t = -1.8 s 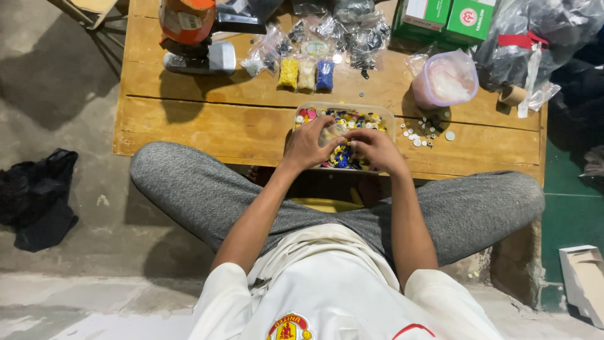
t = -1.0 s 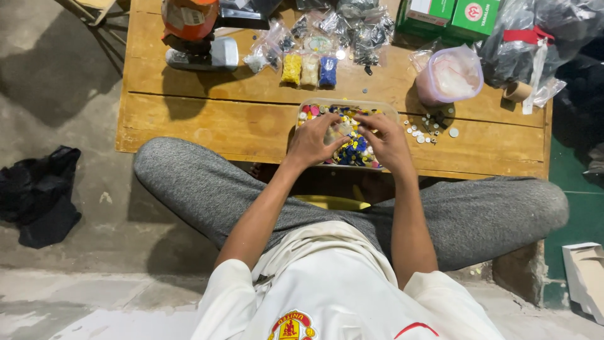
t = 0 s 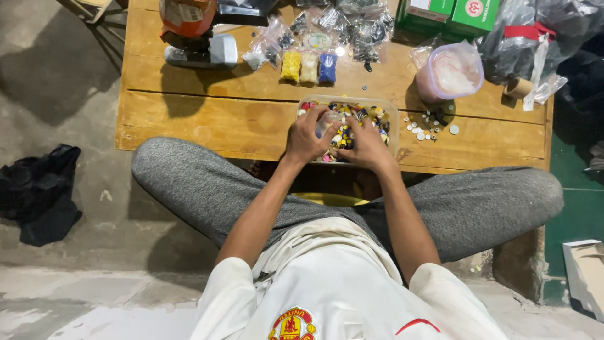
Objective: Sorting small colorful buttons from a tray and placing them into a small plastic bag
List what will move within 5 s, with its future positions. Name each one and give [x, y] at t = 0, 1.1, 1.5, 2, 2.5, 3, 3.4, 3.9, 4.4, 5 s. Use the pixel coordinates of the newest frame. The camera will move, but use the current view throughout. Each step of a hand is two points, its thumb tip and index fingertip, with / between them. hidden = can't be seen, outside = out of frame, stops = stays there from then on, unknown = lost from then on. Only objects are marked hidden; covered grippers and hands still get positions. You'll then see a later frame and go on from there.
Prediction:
right hand: [338, 154]/[347, 119] [346, 129]/[343, 114] [366, 124]/[355, 111] [375, 129]/[367, 112] [340, 156]/[352, 125] [352, 134]/[355, 113] [360, 129]/[360, 113] [369, 129]/[369, 116] [360, 127]/[364, 121] [359, 125]/[363, 125]

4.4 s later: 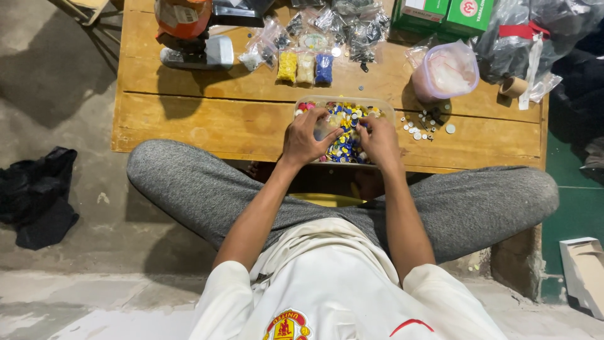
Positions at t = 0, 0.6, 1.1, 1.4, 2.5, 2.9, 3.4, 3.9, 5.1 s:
right hand: [357, 127]/[361, 121] [356, 126]/[360, 125] [398, 111]/[400, 107] [412, 121]/[415, 117] [351, 141]/[350, 131] [357, 131]/[355, 125] [353, 122]/[351, 118] [354, 120]/[353, 114] [353, 133]/[344, 127]

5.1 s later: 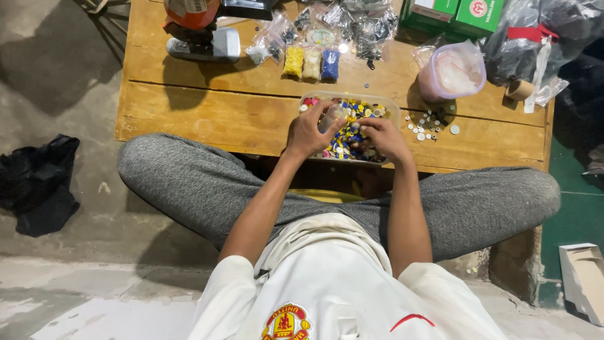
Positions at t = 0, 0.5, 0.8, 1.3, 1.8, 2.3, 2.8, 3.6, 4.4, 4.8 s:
right hand: [360, 129]/[350, 123] [356, 132]/[353, 119] [354, 127]/[355, 123] [359, 120]/[360, 114] [361, 113]/[361, 109] [345, 136]/[338, 125] [359, 113]/[358, 114] [354, 128]/[360, 104] [362, 114]/[360, 107] [368, 115]/[367, 107]

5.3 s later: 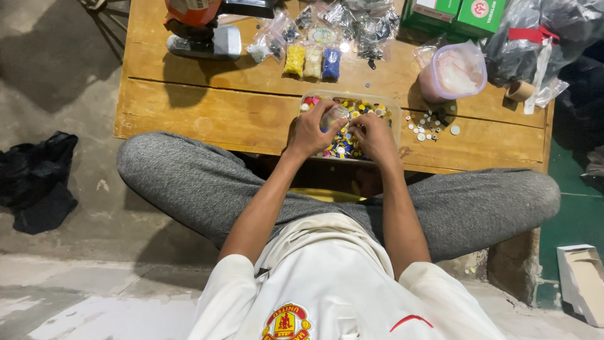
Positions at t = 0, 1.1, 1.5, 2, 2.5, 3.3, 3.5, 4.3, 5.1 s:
left hand: [346, 124]/[337, 108] [349, 136]/[344, 114] [345, 122]/[336, 104] [346, 122]/[335, 105] [345, 123]/[334, 106] [346, 122]/[336, 106] [346, 122]/[336, 106] [350, 133]/[343, 112] [340, 130]/[341, 116]
right hand: [350, 129]/[350, 126] [348, 118]/[351, 114] [354, 114]/[361, 103] [336, 134]/[341, 120] [357, 107]/[354, 107] [356, 118]/[359, 107] [356, 116]/[359, 109] [355, 113]/[355, 106] [362, 114]/[362, 107]

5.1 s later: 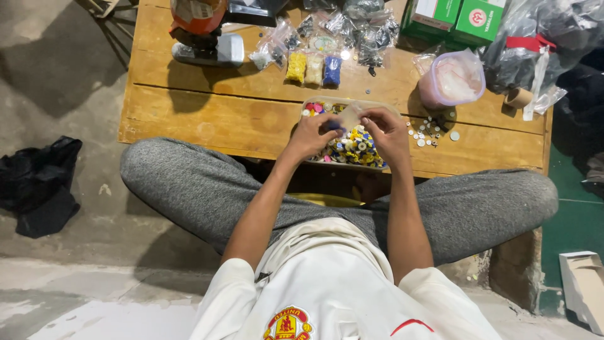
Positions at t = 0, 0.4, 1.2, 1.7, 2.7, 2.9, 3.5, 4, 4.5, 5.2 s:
small clear plastic bag: [344, 119] [349, 121] [339, 125] [331, 118] [338, 126] [339, 127] [339, 124] [332, 118] stops
left hand: [340, 135]/[342, 121] [346, 136]/[348, 127] [342, 139]/[342, 112] [348, 127]/[330, 107] [352, 134]/[346, 114] [350, 141]/[347, 116] [351, 137]/[342, 113] [347, 128]/[335, 107] stops
right hand: [362, 119]/[362, 112] [367, 119]/[367, 111] [347, 129]/[347, 126] [362, 125]/[359, 114] [360, 117]/[364, 110] [347, 123]/[351, 117] [347, 134]/[347, 111] [341, 128]/[344, 116] [355, 120]/[353, 111] [364, 122]/[353, 115]

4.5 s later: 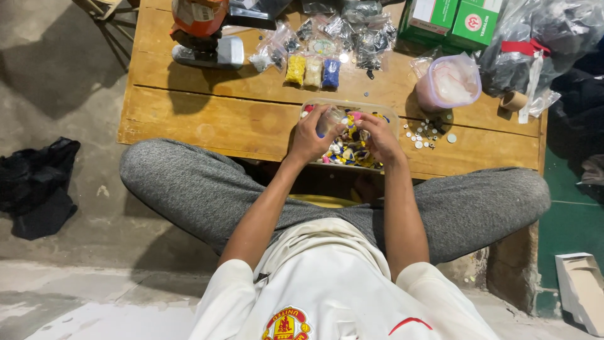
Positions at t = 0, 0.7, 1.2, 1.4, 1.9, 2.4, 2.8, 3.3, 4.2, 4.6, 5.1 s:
right hand: [354, 122]/[351, 113] [363, 124]/[352, 116] [362, 130]/[354, 123] [358, 149]/[353, 137] [362, 134]/[353, 127] [354, 142]/[352, 134] [354, 135]/[351, 129] [362, 119]/[362, 114] [337, 147]/[336, 141] [348, 127]/[347, 119] [360, 124]/[356, 111]

